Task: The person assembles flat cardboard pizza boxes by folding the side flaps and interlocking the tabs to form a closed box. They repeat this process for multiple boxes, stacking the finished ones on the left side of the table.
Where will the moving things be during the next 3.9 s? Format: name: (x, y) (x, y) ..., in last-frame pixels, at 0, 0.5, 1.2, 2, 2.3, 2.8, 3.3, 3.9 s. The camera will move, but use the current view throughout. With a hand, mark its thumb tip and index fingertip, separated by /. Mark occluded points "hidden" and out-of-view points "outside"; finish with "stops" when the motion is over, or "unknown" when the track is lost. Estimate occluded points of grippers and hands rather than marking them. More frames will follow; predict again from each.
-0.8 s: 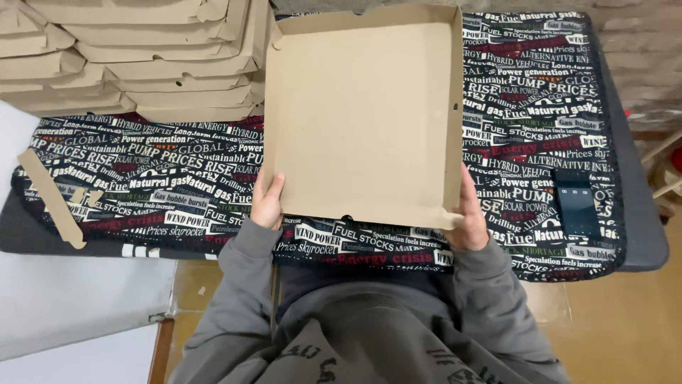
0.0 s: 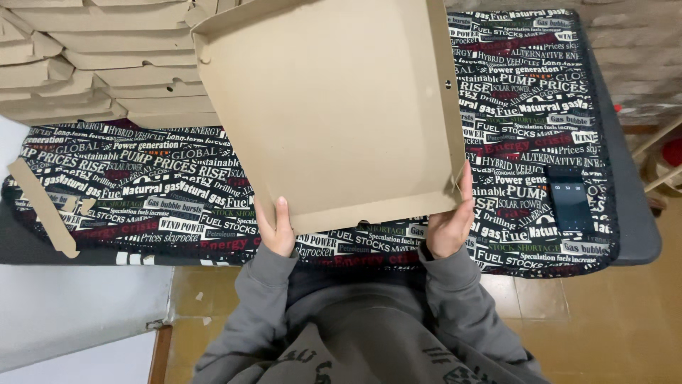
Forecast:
brown cardboard pizza box: (339, 115) (364, 116) (368, 121) (368, 111) (369, 113) (369, 125) (365, 131) (363, 128)
left hand: (282, 197)/(263, 179) (259, 226)/(269, 179) (285, 96)/(279, 76) (308, 147)/(291, 110) (304, 168)/(297, 130) (311, 174)/(294, 146) (301, 216)/(290, 168) (296, 189)/(276, 164)
right hand: (477, 203)/(471, 165) (488, 192)/(473, 168) (465, 90)/(473, 65) (447, 95)/(446, 74) (449, 126)/(454, 94) (431, 166)/(440, 134) (438, 194)/(446, 157) (440, 182)/(442, 166)

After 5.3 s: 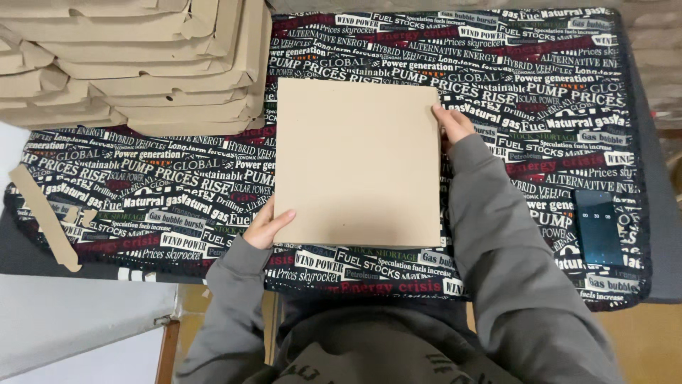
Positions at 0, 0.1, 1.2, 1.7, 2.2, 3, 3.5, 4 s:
brown cardboard pizza box: (358, 162) (355, 166) (352, 172) (359, 141) (230, 139) outside outside outside
left hand: (295, 214)/(292, 186) (292, 216)/(288, 187) (282, 215)/(277, 190) (290, 236)/(282, 210) (185, 280)/(152, 209) outside outside outside
right hand: (426, 105)/(443, 112) (424, 101)/(433, 105) (421, 92)/(425, 90) (452, 88)/(450, 84) (441, 95)/(420, 54) unknown

